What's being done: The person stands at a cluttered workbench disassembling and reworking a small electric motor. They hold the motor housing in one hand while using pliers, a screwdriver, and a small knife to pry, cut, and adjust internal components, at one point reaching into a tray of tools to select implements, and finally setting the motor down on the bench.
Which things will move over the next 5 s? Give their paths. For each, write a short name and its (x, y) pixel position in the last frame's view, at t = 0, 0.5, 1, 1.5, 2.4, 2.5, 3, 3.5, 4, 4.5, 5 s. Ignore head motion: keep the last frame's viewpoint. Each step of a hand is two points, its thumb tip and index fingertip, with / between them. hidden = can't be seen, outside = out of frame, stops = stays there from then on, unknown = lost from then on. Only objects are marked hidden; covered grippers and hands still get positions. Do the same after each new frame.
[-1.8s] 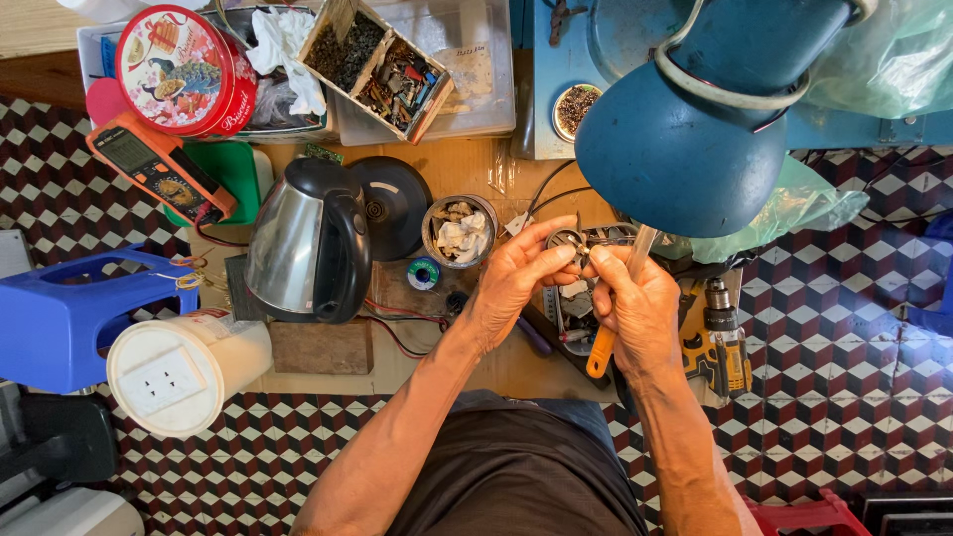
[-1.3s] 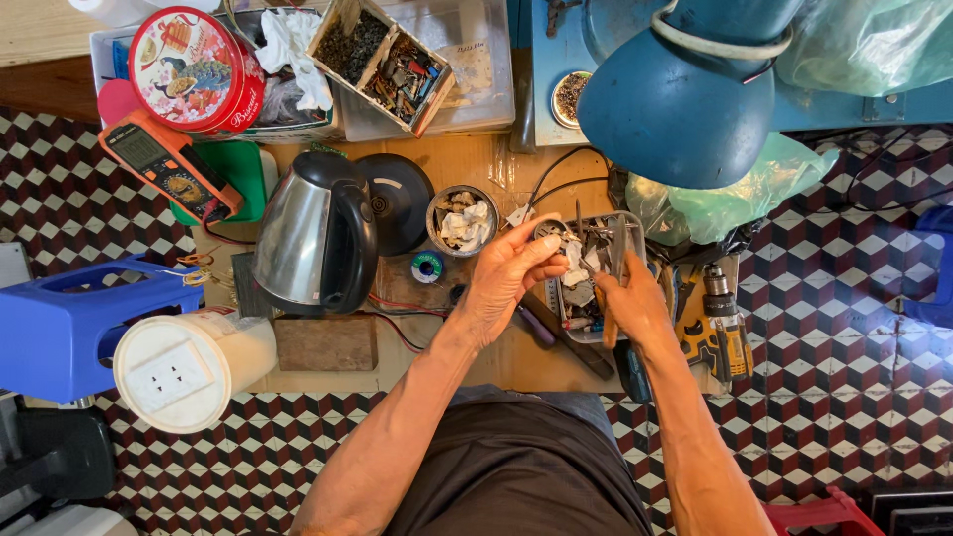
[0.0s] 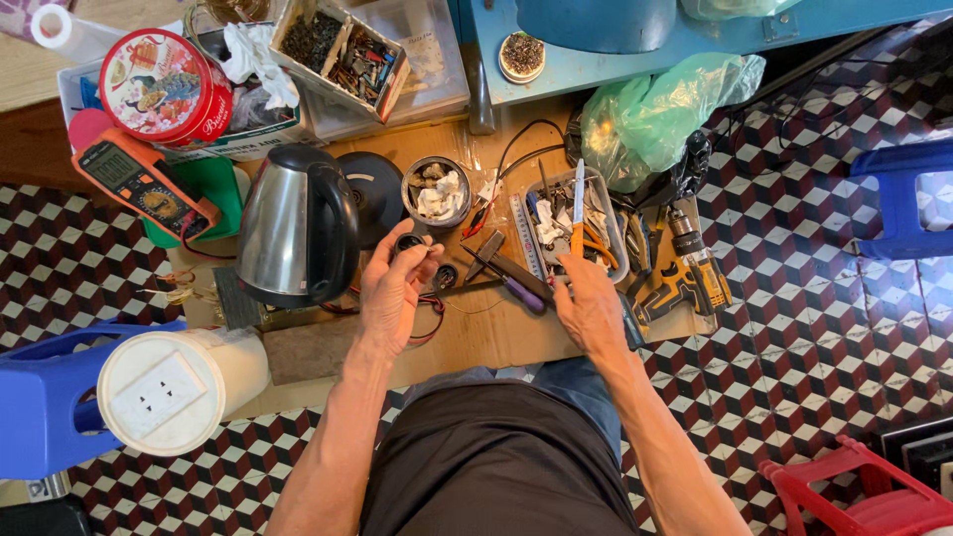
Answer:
small black round motor part: (410, 247) (423, 280) (466, 217) (509, 187) hidden hidden hidden hidden hidden hidden (508, 178)
blue-handled screwdriver: hidden (541, 208) (568, 169) (619, 177) (507, 201) (528, 207) (578, 165) (551, 181) (561, 194) (593, 203) (589, 183)
left hand: (417, 247)/(411, 222) (432, 281)/(421, 256) (475, 216)/(462, 196) (518, 185)/(511, 163) (469, 116)/(494, 136) (482, 111)/(498, 138) (551, 227)/(552, 206) (541, 213)/(529, 198) (537, 217)/(536, 215) (560, 216)/(559, 209) (488, 163)/(505, 151)
right hand: (562, 283)/(565, 255) (541, 222)/(551, 228) (572, 173)/(580, 158) (671, 178)/(674, 163) (507, 214)/(516, 193) (536, 231)/(545, 210) (602, 143)/(591, 156) (563, 160)/(558, 165) (566, 171)/(568, 181) (604, 183)/(599, 195) (601, 188)/(608, 177)

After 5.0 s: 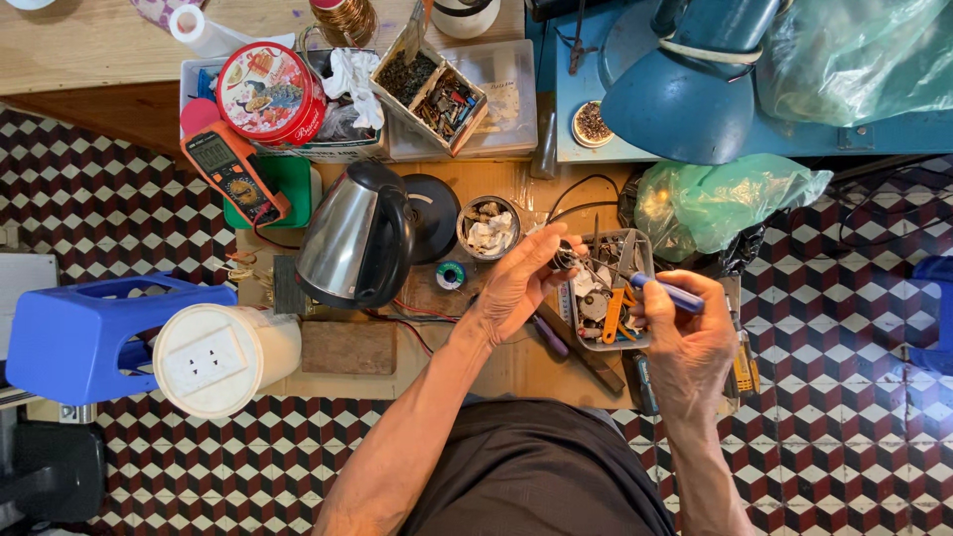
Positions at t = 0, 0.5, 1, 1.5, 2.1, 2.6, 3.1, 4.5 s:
small black round motor part: (564, 256) (547, 252) (543, 252) (520, 246) (525, 245) (524, 244) (523, 242) (534, 253)
blue-handled screwdriver: (643, 281) (617, 278) (606, 279) (577, 293) (573, 285) (566, 290) (572, 291) (555, 286)
left hand: (547, 241)/(565, 228) (527, 227)/(554, 232) (521, 230)/(550, 230) (501, 228)/(520, 223) (507, 226)/(526, 220) (502, 227)/(525, 219) (503, 227)/(526, 221) (516, 232)/(536, 229)
right hand: (654, 290)/(663, 278) (626, 281)/(635, 273) (609, 288)/(620, 281) (572, 297)/(570, 277) (569, 290)/(568, 274) (564, 299)/(566, 275) (567, 299)/(565, 282) (549, 286)/(542, 293)

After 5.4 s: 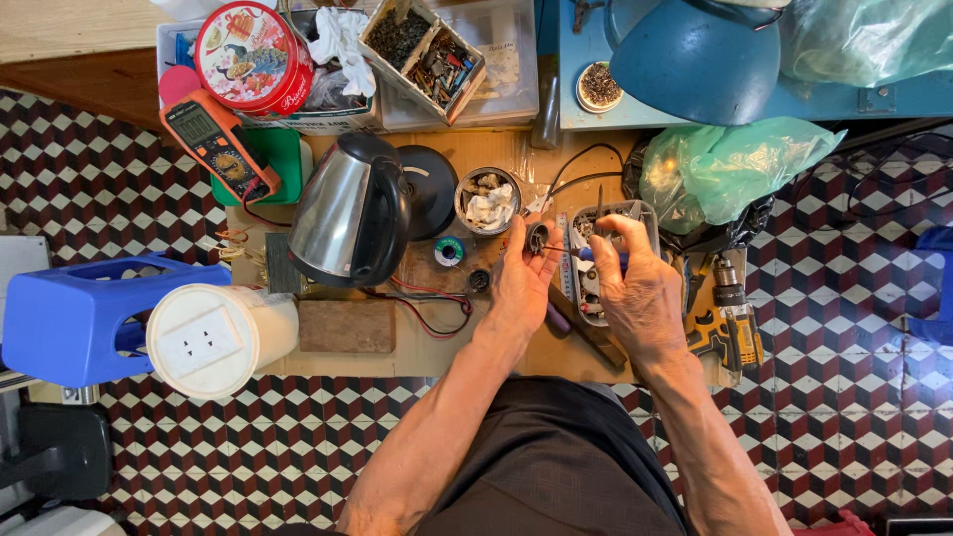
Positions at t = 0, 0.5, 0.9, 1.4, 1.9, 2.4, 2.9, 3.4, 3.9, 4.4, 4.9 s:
small black round motor part: (536, 238) (530, 239) (525, 237) (506, 240) (504, 253) (497, 263) (480, 274) (479, 295) (476, 275) (459, 280) (485, 274)
blue-handled screwdriver: (587, 253) (582, 255) (582, 251) (559, 252) (549, 269) (537, 286) (525, 301) hidden hidden hidden (528, 334)
left hand: (513, 221)/(534, 219) (506, 222)/(528, 219) (503, 221)/(526, 219) (489, 224)/(512, 218) (488, 234)/(511, 225) (482, 242)/(505, 234) (471, 252)/(492, 242) (491, 270)/(497, 269) (485, 242)/(489, 248) (463, 252)/(476, 257) (473, 249)/(508, 246)
right hand: (597, 242)/(604, 224) (584, 245)/(595, 235) (592, 241)/(599, 231) (565, 253)/(569, 223) (545, 271)/(554, 269) (524, 276)/(536, 278) (520, 277)/(525, 272) (509, 287)/(516, 287) (547, 336)/(553, 337) (531, 311)/(534, 317) (515, 284)/(506, 287)

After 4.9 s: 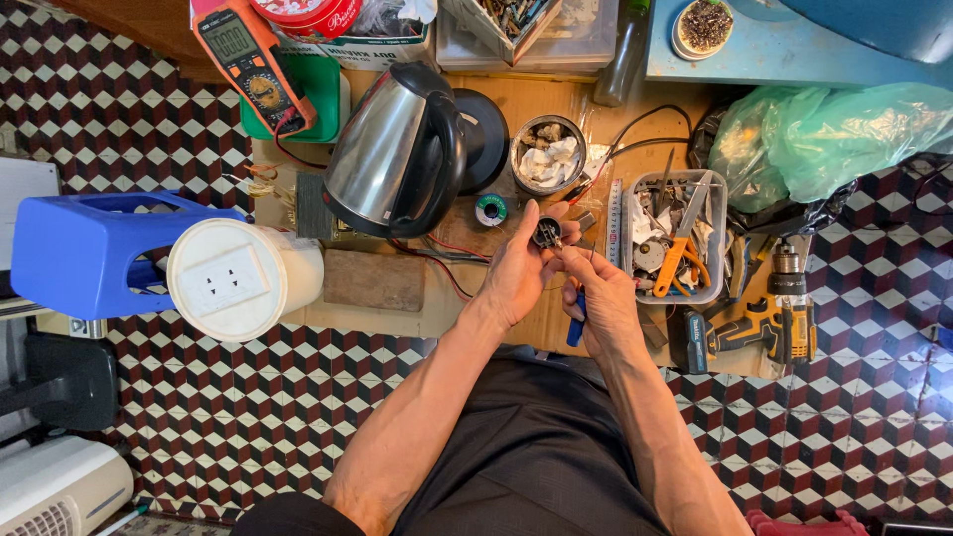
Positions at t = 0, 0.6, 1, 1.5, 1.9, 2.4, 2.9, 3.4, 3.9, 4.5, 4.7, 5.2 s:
small black round motor part: (546, 234) (551, 243) (523, 251) (465, 224) (471, 232) stops
blue-handled screwdriver: (579, 307) (593, 305) (592, 307) (626, 279) (619, 278) (617, 285) (619, 280) (615, 282) (618, 280) hidden hidden hidden
small copper contact piece: hidden hidden (566, 249) (584, 246) (588, 252) (595, 255) (594, 252) (593, 257) (592, 255) (577, 269) (566, 279) hidden
left hand: (527, 207)/(564, 209) (568, 237)/(576, 220) (517, 231)/(530, 242) (459, 209)/(454, 213) (551, 247)/(557, 231) (581, 247)/(591, 247) (572, 236)/(593, 245) (577, 246)/(591, 250) (572, 242)/(589, 251) (560, 257)/(574, 266) (547, 264)/(557, 275) (529, 264)/(523, 228)
right hand: (572, 250)/(559, 253) (580, 249)/(578, 258) (582, 250)/(576, 256) (594, 261)/(599, 252) (593, 262)/(602, 257) (595, 263)/(607, 262) (600, 260)/(610, 257) (598, 265)/(607, 264) (598, 265)/(607, 264) (582, 280)/(587, 277) (575, 282)/(579, 283) (605, 299)/(602, 302)

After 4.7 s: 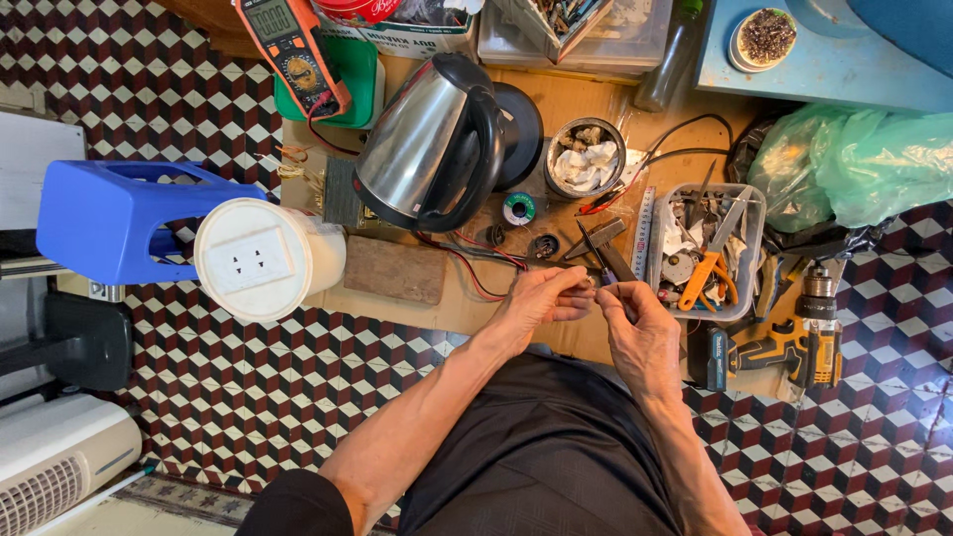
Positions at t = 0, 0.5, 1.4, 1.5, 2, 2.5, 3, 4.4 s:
blue-handled screwdriver: hidden hidden (769, 323) (788, 313) (800, 271) (776, 266) (758, 271) (744, 290)
black round motor housing: (543, 247) (548, 245) (707, 204) (728, 190) (745, 161) (761, 155) (772, 161) (728, 191)
small copper contact piece: (594, 289) hidden hidden hidden (785, 188) (759, 176) (755, 179) (723, 204)
left hand: (574, 272)/(582, 283) (552, 269)/(549, 232) (735, 224)/(713, 181) (754, 210)/(730, 168) (717, 169)/(733, 139) (731, 173)/(731, 128) (736, 183)/(745, 141) (708, 198)/(703, 176)
right hand: (604, 294)/(607, 294) (633, 313)/(628, 316) (800, 262)/(788, 260) (821, 245)/(807, 241) (827, 200)/(810, 198) (798, 191)/(779, 193) (773, 200)/(754, 200) (742, 218)/(726, 224)

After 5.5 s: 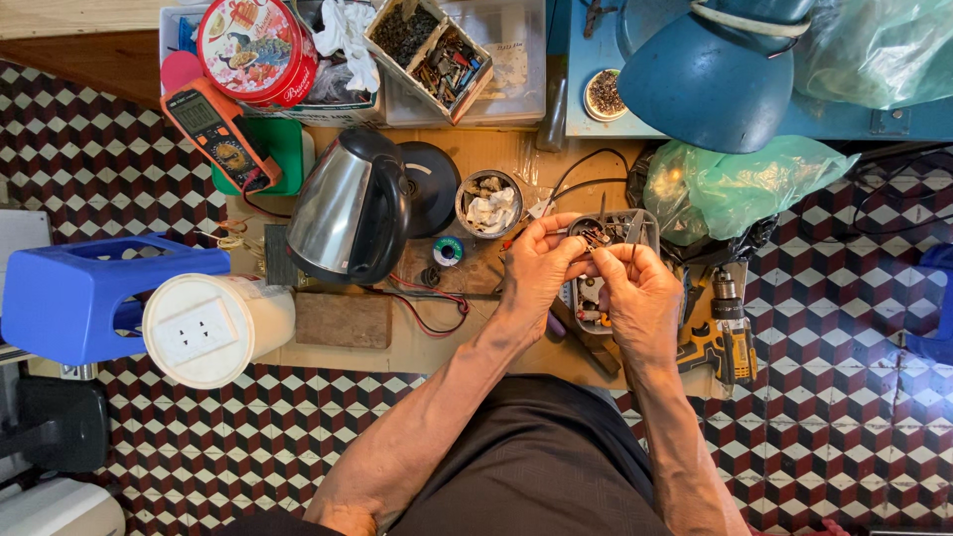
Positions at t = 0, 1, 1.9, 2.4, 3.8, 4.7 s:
blue-handled screwdriver: hidden hidden hidden (631, 310) (597, 308) (591, 309)
left hand: (580, 240)/(576, 219) (578, 238)/(583, 217) (584, 228)/(585, 201) (582, 240)/(592, 209) (566, 244)/(573, 248) (565, 238)/(567, 245)
right hand: (601, 253)/(599, 256) (607, 247)/(608, 249) (607, 246)/(609, 242) (601, 235)/(594, 227) stops

